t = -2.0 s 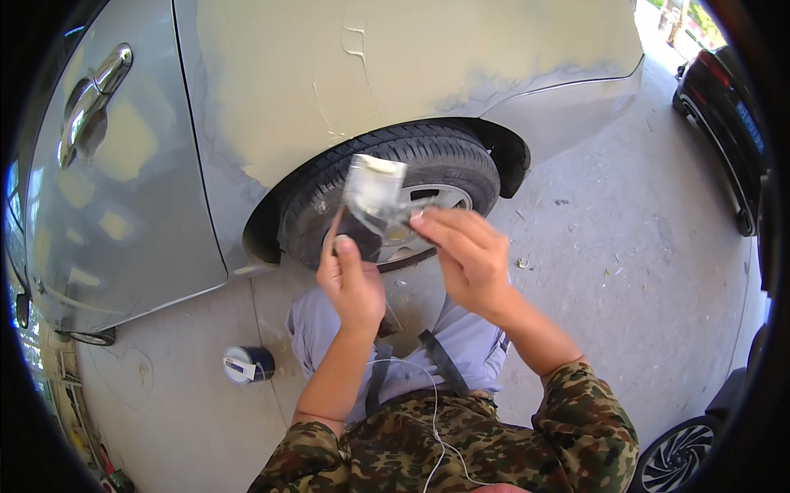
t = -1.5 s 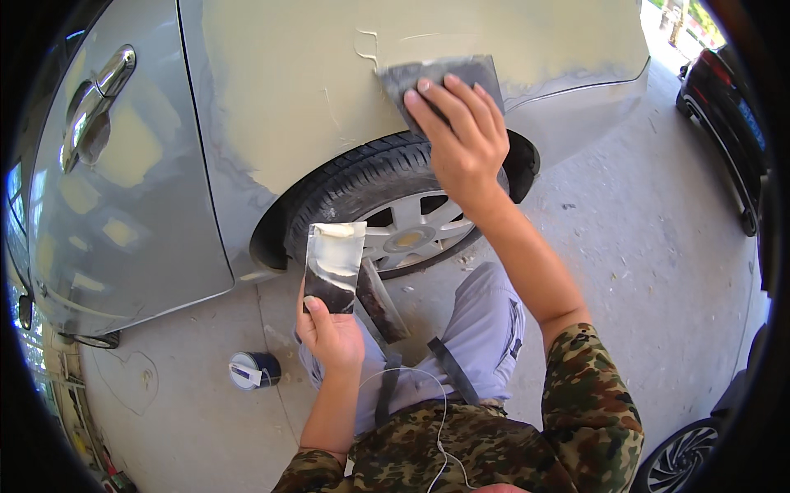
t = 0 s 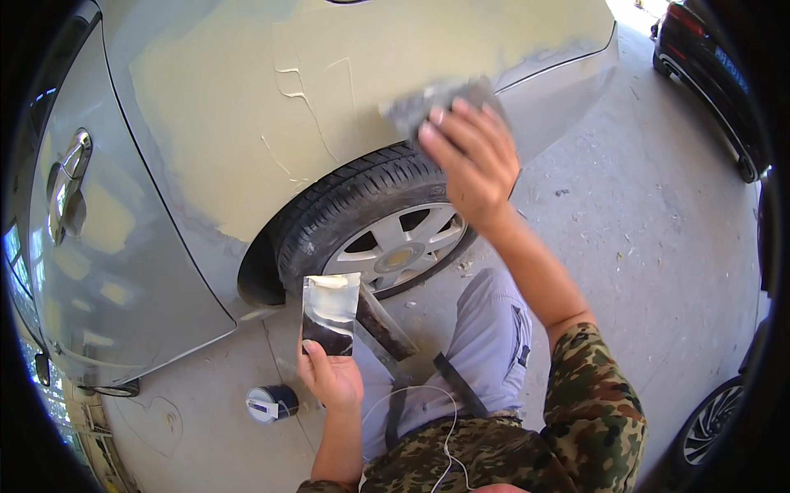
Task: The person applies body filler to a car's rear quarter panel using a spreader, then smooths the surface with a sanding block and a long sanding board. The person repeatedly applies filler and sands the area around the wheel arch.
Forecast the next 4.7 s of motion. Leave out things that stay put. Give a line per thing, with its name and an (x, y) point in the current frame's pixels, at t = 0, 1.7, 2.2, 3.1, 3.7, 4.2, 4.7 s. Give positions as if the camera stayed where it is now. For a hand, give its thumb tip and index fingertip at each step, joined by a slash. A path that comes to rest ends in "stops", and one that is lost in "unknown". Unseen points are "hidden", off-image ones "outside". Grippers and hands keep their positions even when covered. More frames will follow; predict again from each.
narrow metal putty knife with filler: (330, 314) (361, 283) (356, 277) (334, 274) (328, 300) (320, 314) (343, 300)
wide rectangular metal spreader: (442, 112) (403, 250) (398, 249) (356, 212) (341, 118) (371, 175) (391, 209)
left hand: (303, 344)/(311, 315) (329, 306)/(343, 281) (330, 304)/(342, 282) (317, 306)/(321, 279) (309, 329)/(315, 301) (301, 342)/(309, 316) (313, 325)/(320, 301)
right hand: (437, 141)/(423, 129) (433, 259)/(409, 248) (418, 263)/(401, 243) (382, 236)/(353, 219) (338, 148)/(314, 138) (368, 204)/(353, 201) (399, 227)/(381, 206)

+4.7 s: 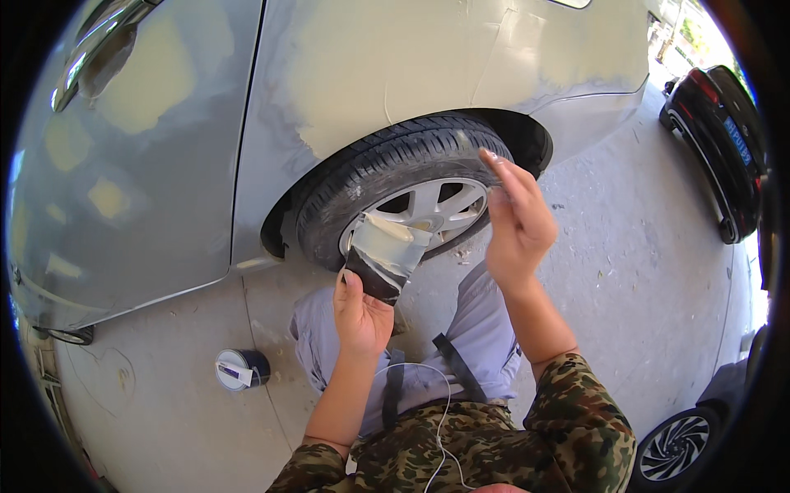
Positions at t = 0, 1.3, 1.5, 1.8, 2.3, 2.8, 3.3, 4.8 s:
narrow metal putty knife with filler: (384, 256) (368, 259) (344, 268) (336, 264) (325, 274) (317, 270) (223, 366) (219, 362)
wide rectangular metal spreader: (486, 170) (422, 216) (399, 246) (424, 213) (374, 225) (406, 229) (316, 281) (266, 347)
left hand: (341, 280)/(357, 254) (342, 273)/(359, 251) (334, 274)/(352, 251) (328, 277)/(349, 256) (330, 283)/(348, 263) (324, 286)/(339, 265) (266, 354)/(268, 339) (253, 372)/(260, 372)
right hand: (484, 190)/(481, 165) (440, 237)/(431, 196) (432, 255)/(407, 237) (453, 215)/(443, 192) (419, 238)/(407, 206) (434, 231)/(421, 216) (363, 252)/(350, 242) (277, 340)/(277, 338)

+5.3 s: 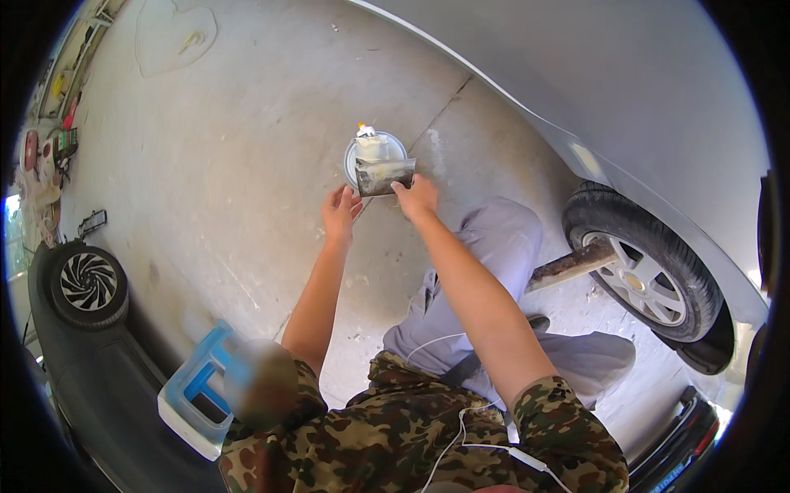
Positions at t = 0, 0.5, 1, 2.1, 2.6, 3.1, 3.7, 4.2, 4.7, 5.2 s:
long rusty metal smoothing blade: (569, 265) (569, 265) (548, 249) (679, 420) hidden hidden hidden hidden hidden hidden
left hand: (344, 187)/(346, 186) (329, 203)/(332, 205) (451, 192)/(445, 199) (676, 393)/(688, 400) unknown
right hand: (393, 185)/(411, 184) (533, 219)/(535, 232) (533, 250)/(535, 247) (663, 430)/(680, 425) unknown

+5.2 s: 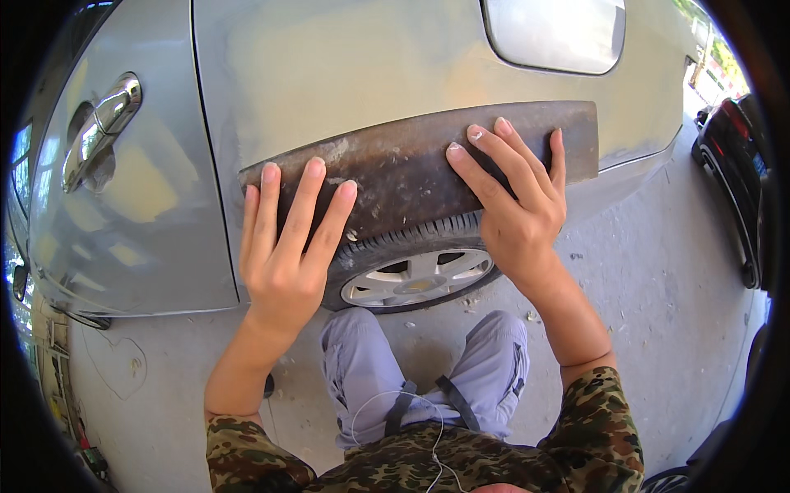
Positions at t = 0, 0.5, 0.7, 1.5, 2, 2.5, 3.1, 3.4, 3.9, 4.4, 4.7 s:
long rusty metal smoothing blade: (420, 171) (416, 202) (418, 210) (426, 218) (431, 258) (435, 250) (414, 132) (403, 29) (385, 17) (385, 90) (390, 127)
left hand: (320, 213)/(345, 182) (331, 239)/(351, 216) (334, 246)/(354, 224) (352, 248)/(369, 228) (350, 299)/(368, 281) (351, 289)/(373, 259) (299, 169)/(339, 123) (258, 80)/(311, 21) (265, 67)/(314, 15) (292, 134)/(323, 96) (313, 163)/(339, 130)
right hand: (475, 177)/(454, 154) (467, 207)/(447, 188) (464, 214)/(446, 198) (460, 217)/(446, 205) (458, 268)/(444, 253) (465, 262)/(444, 240) (479, 147)/(443, 110) (469, 46)/(423, 8) (458, 27)/outside (445, 105)/(421, 77) (444, 137)/(427, 115)

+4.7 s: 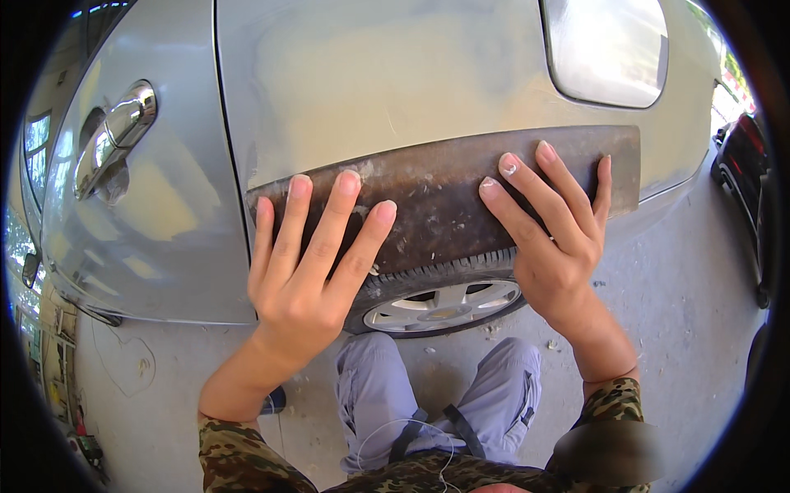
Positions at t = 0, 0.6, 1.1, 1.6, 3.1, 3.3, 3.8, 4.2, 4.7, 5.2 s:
long rusty metal smoothing blade: (443, 202) (452, 254) (451, 256) (473, 305) (453, 231) (460, 251) (462, 288) (464, 289) (467, 306) (461, 332)
left hand: (349, 237)/(382, 204) (369, 281)/(394, 261) (370, 279)/(390, 268) (373, 339)/(403, 314) (351, 275)/(381, 247) (357, 290)/(384, 271) (356, 316)/(382, 306) (376, 316)/(398, 305) (385, 342)/(406, 323) (369, 362)/(390, 337)
right hand: (502, 214)/(486, 189) (493, 266)/(480, 246) (480, 267)/(467, 250) (509, 323)/(494, 299) (509, 243)/(490, 216) (498, 269)/(484, 244) (484, 301)/(473, 284) (479, 297)/(471, 284) (477, 330)/(461, 310) (440, 390)/(417, 381)

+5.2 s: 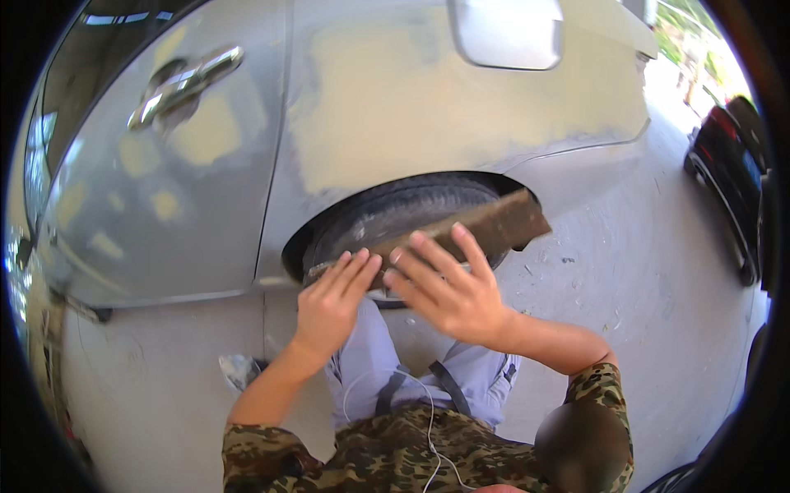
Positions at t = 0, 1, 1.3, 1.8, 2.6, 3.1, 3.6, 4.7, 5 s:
wide rectangular metal spreader: (247, 373) (256, 375) (248, 375) (245, 359) (378, 364) (581, 266) (592, 138) (559, 134) (564, 158)
long rusty metal smoothing blade: (430, 249) (201, 456) (199, 446) (202, 424) (243, 391) (238, 363) (230, 373) (241, 370) (245, 368)
left hand: (353, 287)/(371, 258) (208, 445)/(201, 443) (209, 435)/(202, 432) (212, 431)/(202, 418) (259, 410)/(247, 383) (263, 382)/(251, 358) (263, 389)/(253, 365) (275, 385)/(265, 365) (278, 384)/(269, 363)
right hand: (416, 299)/(395, 286) (271, 375)/(281, 366) (265, 371)/(268, 369) (249, 341)/(248, 348) (372, 338)/(369, 343) (573, 281)/(577, 260) (547, 142)/(536, 102) (503, 143)/(496, 118) (514, 173)/(502, 157)

